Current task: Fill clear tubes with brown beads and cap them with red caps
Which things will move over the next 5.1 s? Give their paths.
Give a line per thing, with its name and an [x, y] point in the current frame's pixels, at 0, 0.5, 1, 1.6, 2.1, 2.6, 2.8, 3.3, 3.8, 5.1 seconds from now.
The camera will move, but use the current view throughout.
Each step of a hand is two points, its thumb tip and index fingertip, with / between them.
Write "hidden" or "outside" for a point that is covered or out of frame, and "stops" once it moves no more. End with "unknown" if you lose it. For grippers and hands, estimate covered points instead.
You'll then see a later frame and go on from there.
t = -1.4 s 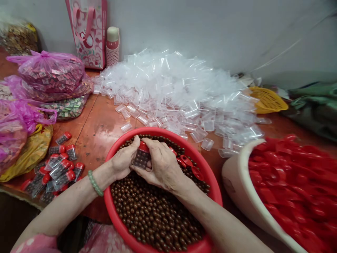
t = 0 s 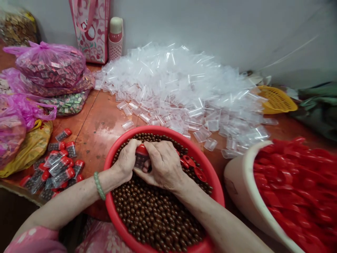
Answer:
clear tube of brown beads: [140, 160] [143, 159] [148, 160] [65, 173] [33, 176] stops
red cap: [142, 150] [145, 146] [151, 147] [73, 166] [42, 170] stops
clear plastic tube: [127, 125] [127, 125] [127, 125] [127, 125] [127, 125] [119, 121] [115, 120] [143, 146] [150, 157] hidden
left hand: [139, 140]/[142, 150] [155, 155]/[154, 154] [163, 154]/[157, 158] [77, 163]/[76, 161] [120, 129]/[121, 125] [130, 126]/[129, 122] [119, 121]/[114, 113] [147, 161]/[150, 147] [129, 164]/[152, 157] [143, 172]/[141, 173]
right hand: [135, 164]/[140, 143] [138, 176]/[142, 143] [142, 162]/[148, 148] [139, 169]/[137, 150] [168, 145]/[162, 144] [177, 145]/[172, 147] [174, 147]/[171, 148] [178, 132]/[177, 124] [176, 132]/[176, 133] [177, 171]/[171, 178]

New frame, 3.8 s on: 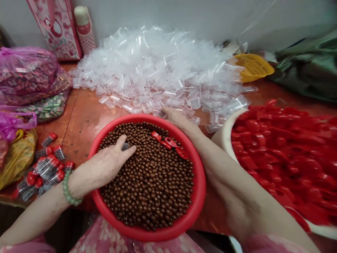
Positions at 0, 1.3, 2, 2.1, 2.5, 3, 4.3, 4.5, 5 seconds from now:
clear plastic tube: [125, 147] hidden [138, 163] [137, 161] [135, 162] [130, 160] [121, 158] [121, 155] [119, 150]
clear plastic tube: [160, 113] hidden [153, 162] [154, 162] [151, 162] [147, 163] [146, 165] stops
left hand: [111, 157]/[133, 147] [126, 162]/[125, 164] [138, 170]/[139, 162] [139, 170]/[142, 159] [140, 172]/[144, 158] [138, 169]/[141, 156] [131, 162]/[137, 153] [130, 158]/[134, 148] [128, 155]/[131, 143]
right hand: [157, 118]/[158, 119] [157, 156]/[154, 162] [149, 173]/[145, 164] [149, 173]/[143, 161] [147, 172]/[142, 162] [146, 171]/[139, 163] [128, 158]/[127, 152] [131, 152]/[136, 148] [161, 136]/[159, 137]

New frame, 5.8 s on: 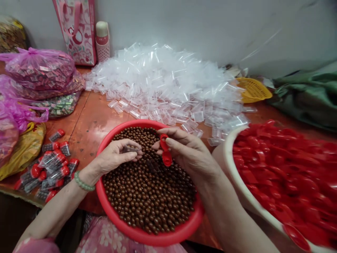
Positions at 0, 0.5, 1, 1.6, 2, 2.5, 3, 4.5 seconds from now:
clear plastic tube: [132, 150] [138, 154] [130, 149] [122, 145] [127, 149] [133, 154] [134, 157] [131, 157]
red cap: [165, 149] [154, 148] [151, 155] [141, 151] [135, 155] [138, 142] [135, 148] [137, 150]
left hand: [140, 156]/[142, 149] [152, 162]/[149, 156] [144, 155]/[139, 148] [136, 152]/[133, 147] [144, 157]/[139, 154] [148, 163]/[145, 159] [149, 165]/[142, 168] [145, 168]/[140, 167]
right hand: [163, 141]/[158, 133] [153, 155]/[155, 142] [142, 158]/[143, 151] [148, 156]/[141, 144] [138, 159]/[136, 154] [141, 144]/[141, 140] [137, 149]/[137, 147] [137, 154]/[133, 148]

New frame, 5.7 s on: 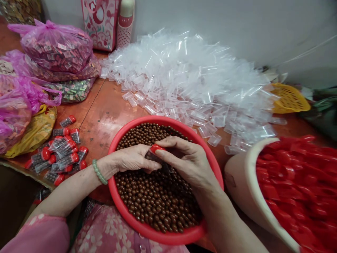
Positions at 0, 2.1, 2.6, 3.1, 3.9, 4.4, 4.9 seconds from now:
clear plastic tube: [152, 156] [147, 155] [69, 141] [67, 146] [62, 152] stops
clear plastic tube: hidden hidden [171, 165] [171, 164] [160, 154] [157, 153] [152, 147]
red cap: [157, 149] [147, 145] [80, 139] [73, 143] [71, 147] stops
left hand: [164, 170]/[154, 167] [144, 138]/[147, 148] [80, 137]/[85, 143] [87, 144]/[82, 134] [166, 163]/[163, 164] [164, 163]/[163, 161] [161, 159]/[159, 155]
right hand: [156, 151]/[157, 147] [143, 158]/[146, 138] [170, 152]/[167, 145] [167, 171]/[162, 158] [169, 158]/[170, 154] [161, 158]/[161, 151] [160, 156]/[172, 154]

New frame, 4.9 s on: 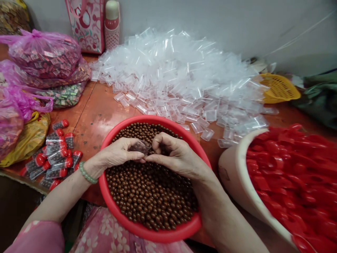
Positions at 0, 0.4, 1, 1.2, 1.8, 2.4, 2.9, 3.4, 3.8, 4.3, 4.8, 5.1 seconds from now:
clear plastic tube: [139, 148] [139, 150] [140, 148] [140, 146] [142, 151] [138, 148] [132, 143] [131, 143] [133, 147] [131, 147] [134, 146] [133, 144]
red cap: hidden hidden hidden hidden [186, 146] [177, 146] [137, 136] [134, 136] [135, 141] [132, 142] [140, 139] [137, 136]
left hand: [147, 159]/[147, 155] [148, 161]/[148, 155] [145, 165]/[152, 148] [144, 159]/[151, 145] [147, 158]/[149, 152] [145, 157]/[147, 148] [144, 153]/[145, 146] [141, 151]/[142, 147] [139, 152]/[140, 149] [139, 151]/[141, 149] [146, 144]/[143, 149] [143, 143]/[144, 146]
right hand: [146, 156]/[158, 153] [147, 156]/[144, 147] [151, 151]/[145, 136] [152, 149]/[146, 138] [189, 143]/[185, 142] [175, 150]/[174, 144] [141, 139]/[136, 133] [139, 141]/[133, 138] [140, 146]/[133, 144] [136, 155]/[129, 141] [149, 139]/[150, 131] [127, 161]/[135, 127]

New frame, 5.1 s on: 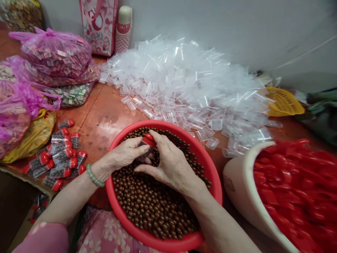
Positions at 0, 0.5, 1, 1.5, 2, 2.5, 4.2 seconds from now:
clear plastic tube: [145, 148] [145, 148] [146, 149] [144, 147] [145, 150] [147, 150] [140, 153]
red cap: [149, 140] [150, 141] [150, 142] [147, 139] [147, 142] [149, 141] [139, 144]
left hand: [156, 148]/[154, 151] [152, 149]/[153, 149] [149, 150]/[149, 150] [153, 147]/[155, 148] [153, 149]/[160, 149] [157, 147]/[161, 148] [137, 139]/[142, 145]
right hand: [136, 165]/[146, 131] [150, 147]/[144, 134] [152, 143]/[144, 139] [138, 154]/[148, 131] [139, 155]/[144, 140] [141, 153]/[147, 127] [131, 157]/[135, 135]

